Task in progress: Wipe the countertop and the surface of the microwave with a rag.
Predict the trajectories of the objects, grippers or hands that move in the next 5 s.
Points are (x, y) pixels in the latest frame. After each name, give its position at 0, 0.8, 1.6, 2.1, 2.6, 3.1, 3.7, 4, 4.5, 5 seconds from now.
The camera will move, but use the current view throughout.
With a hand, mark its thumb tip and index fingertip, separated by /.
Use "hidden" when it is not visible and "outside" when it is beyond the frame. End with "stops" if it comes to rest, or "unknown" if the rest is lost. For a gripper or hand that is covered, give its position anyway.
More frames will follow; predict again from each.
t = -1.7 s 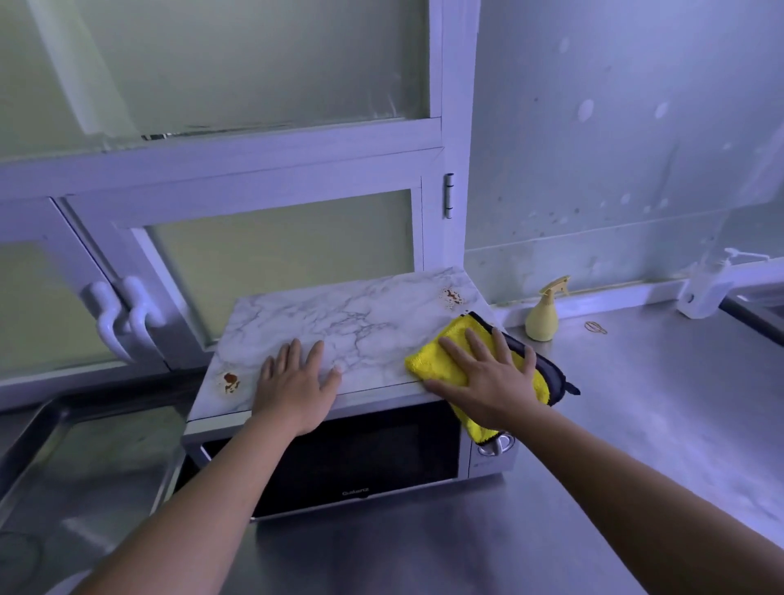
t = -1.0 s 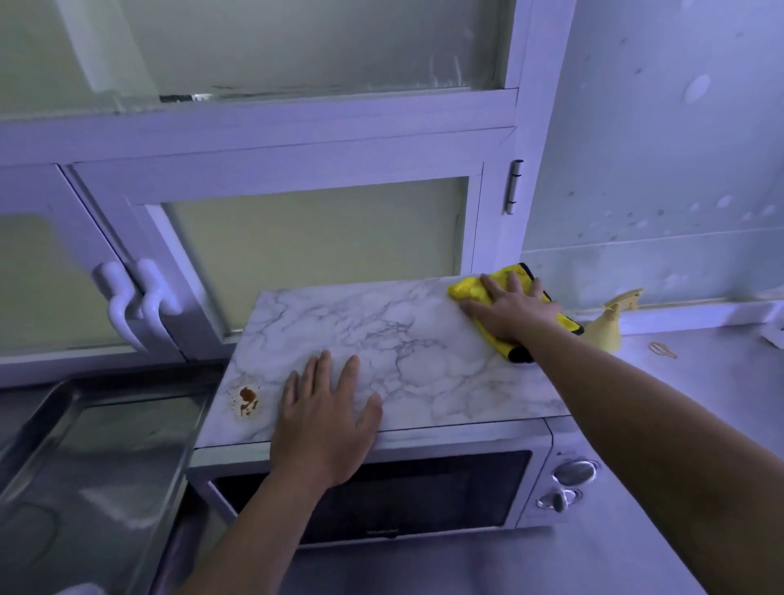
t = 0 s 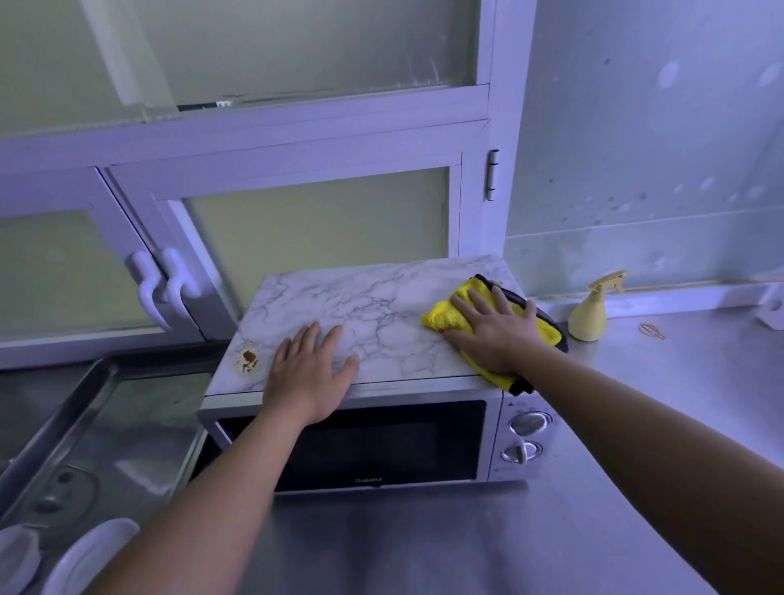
yellow rag with black trim: (496, 329) (474, 310) (421, 319) (410, 372) (377, 309) (301, 294) (274, 355) (251, 380) (286, 309) (312, 298)
left hand: (351, 356)/(337, 323) (348, 353)/(335, 321) (349, 359)/(341, 334) (224, 333)/(231, 337) (184, 331)/(229, 339) (182, 330)/(214, 331) (178, 333)/(196, 335) (180, 337)/(202, 341) (184, 337)/(205, 333) (193, 331)/(215, 334)
right hand: (445, 327)/(453, 294) (426, 297)/(434, 276) (376, 304)/(383, 285) (355, 347)/(379, 319) (329, 290)/(357, 275) (253, 293)/(258, 277) (222, 381)/(215, 334) (198, 392)/(196, 353) (235, 313)/(245, 296) (264, 297)/(280, 276)

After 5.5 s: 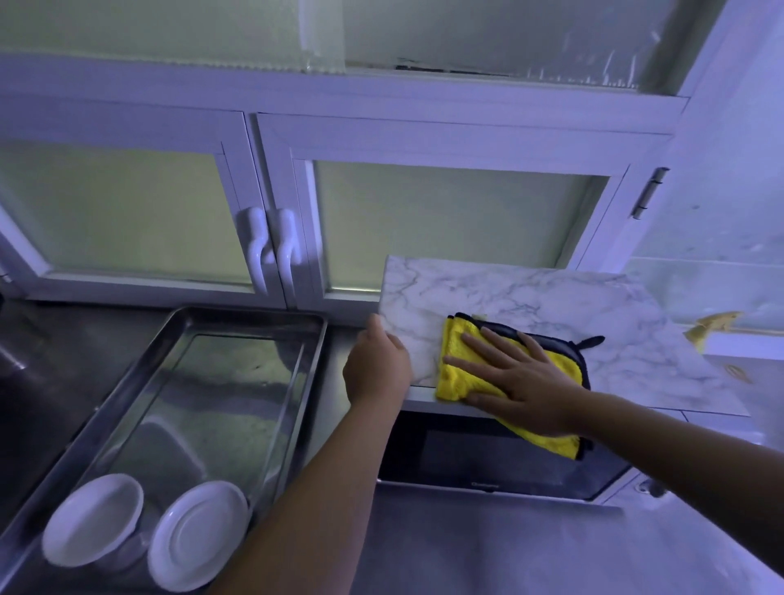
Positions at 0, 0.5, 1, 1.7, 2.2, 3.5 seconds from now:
yellow rag with black trim: (512, 378) (511, 290) (543, 315) (595, 347) (583, 293) (625, 296)
left hand: (383, 334)/(378, 320) (404, 330)/(383, 320) (400, 331)/(385, 322) (398, 332)/(387, 316) (394, 333)/(387, 319) (414, 336)/(389, 325)
right hand: (469, 395)/(448, 354) (472, 286)/(458, 263) (495, 296)/(503, 280) (554, 354)/(537, 315) (541, 279)/(546, 265) (606, 280)/(603, 272)

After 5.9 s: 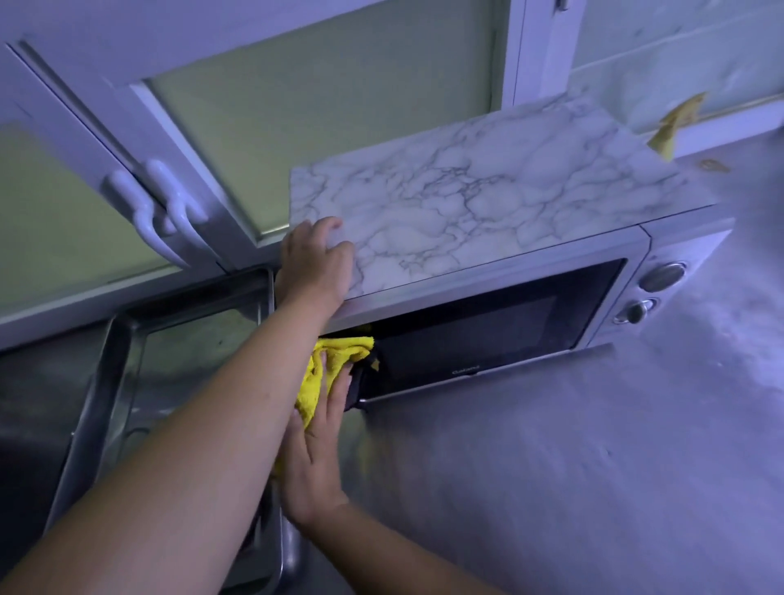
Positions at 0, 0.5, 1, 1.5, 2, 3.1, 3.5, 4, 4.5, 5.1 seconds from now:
yellow rag with black trim: (325, 380) (579, 384) (505, 362) (315, 411) (344, 512) outside outside (590, 566) (505, 582) (592, 439)
left hand: (340, 247)/(341, 222) (340, 244)/(337, 221) (345, 244)/(337, 220) (342, 244)/(334, 220) (350, 240)/(336, 223) outside outside/(515, 548) (571, 576)/(562, 529) (492, 530)/(535, 485) (329, 259)/(298, 228)
right hand: (291, 403)/(324, 357) (581, 376)/(605, 336) (519, 339)/(535, 359) (329, 386)/(314, 400) (375, 465)/(345, 463) outside outside (651, 573)/(570, 471) (487, 557)/(462, 529) (593, 429)/(601, 409)

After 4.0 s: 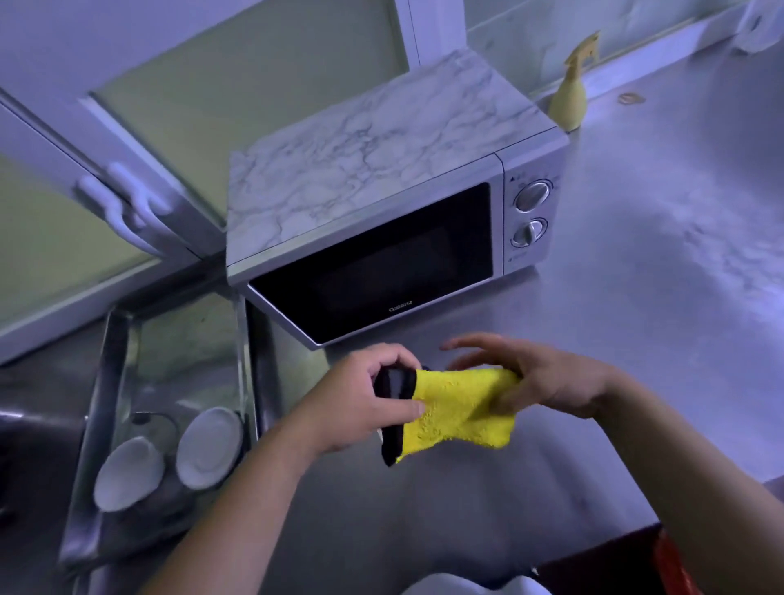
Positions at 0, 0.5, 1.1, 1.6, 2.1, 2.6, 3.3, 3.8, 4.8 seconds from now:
yellow rag with black trim: (447, 409) (389, 430) (482, 336) (479, 243) (314, 357) (514, 272) (320, 373) (502, 194) (460, 333)
left hand: (423, 410)/(420, 382) (378, 395)/(405, 358) (256, 219)/(232, 199) (261, 234)/(236, 217) (262, 238)/(236, 223) (266, 237)/(240, 227) stops
right hand: (497, 411)/(445, 352) (377, 416)/(367, 405) (479, 326)/(490, 312) (449, 219)/(477, 246) (303, 351)/(293, 367) (519, 242)/(506, 257) (325, 355)/(312, 361) (488, 178)/(519, 172) (466, 316)/(460, 313)

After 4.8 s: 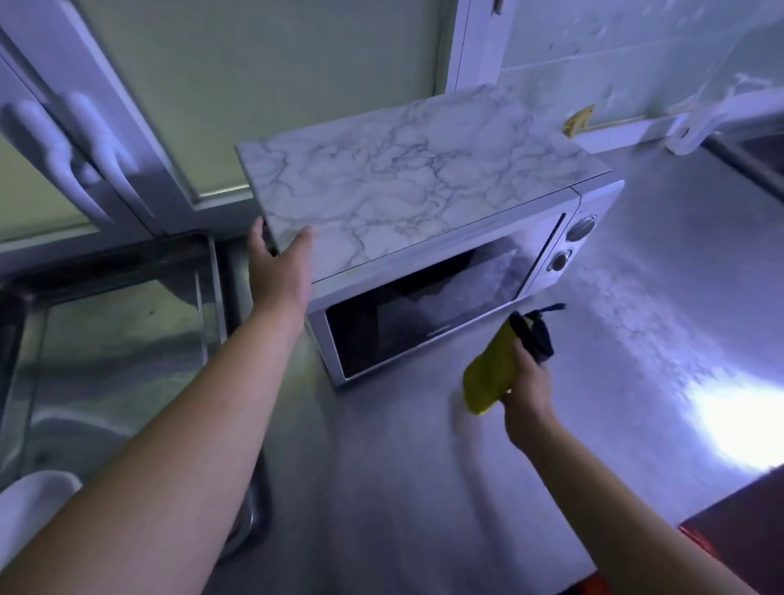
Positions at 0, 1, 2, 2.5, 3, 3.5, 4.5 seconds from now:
yellow rag with black trim: (502, 359) (371, 373) (606, 438) (732, 436) (720, 199) (634, 98) (486, 76)
microwave with marble-patterned top: (426, 227) (426, 227) (426, 227) (426, 227) (426, 227) (412, 230) (400, 234)
left hand: (312, 229)/(275, 218) (300, 228)/(290, 222) (404, 461)/(417, 450) (407, 386)/(381, 371) (439, 234)/(373, 280) (415, 221)/(346, 308) (398, 220)/(316, 269)
right hand: (512, 343)/(502, 340) (380, 339)/(363, 355) (627, 425)/(598, 401) (780, 404)/(740, 377) (738, 160)/(728, 165) (640, 51)/(645, 54) (485, 80)/(473, 76)

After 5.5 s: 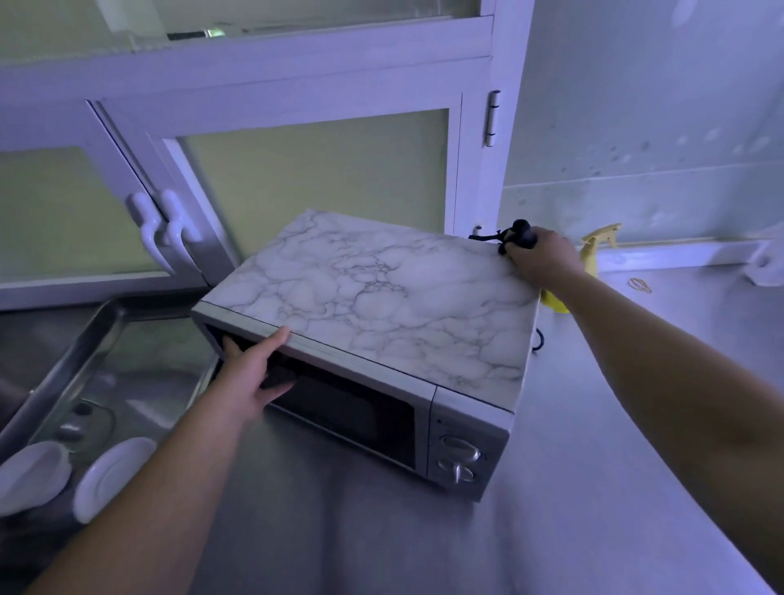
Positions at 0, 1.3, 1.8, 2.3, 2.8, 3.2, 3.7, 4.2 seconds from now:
yellow rag with black trim: (529, 252) outside outside outside outside outside outside outside
microwave with marble-patterned top: (380, 343) (394, 431) (398, 433) (394, 422) stops
left hand: (292, 330)/(251, 326) (292, 530)/(287, 461) (304, 514)/(303, 457) (343, 485)/(335, 441) (341, 484)/(338, 444) (338, 486)/(335, 440) (343, 485)/(340, 435) (337, 494)/(338, 437)
right hand: (508, 247)/(514, 251) (614, 571)/(620, 585) outside (556, 583)/(553, 571) outside/(534, 585) outside outside/(504, 588) outside

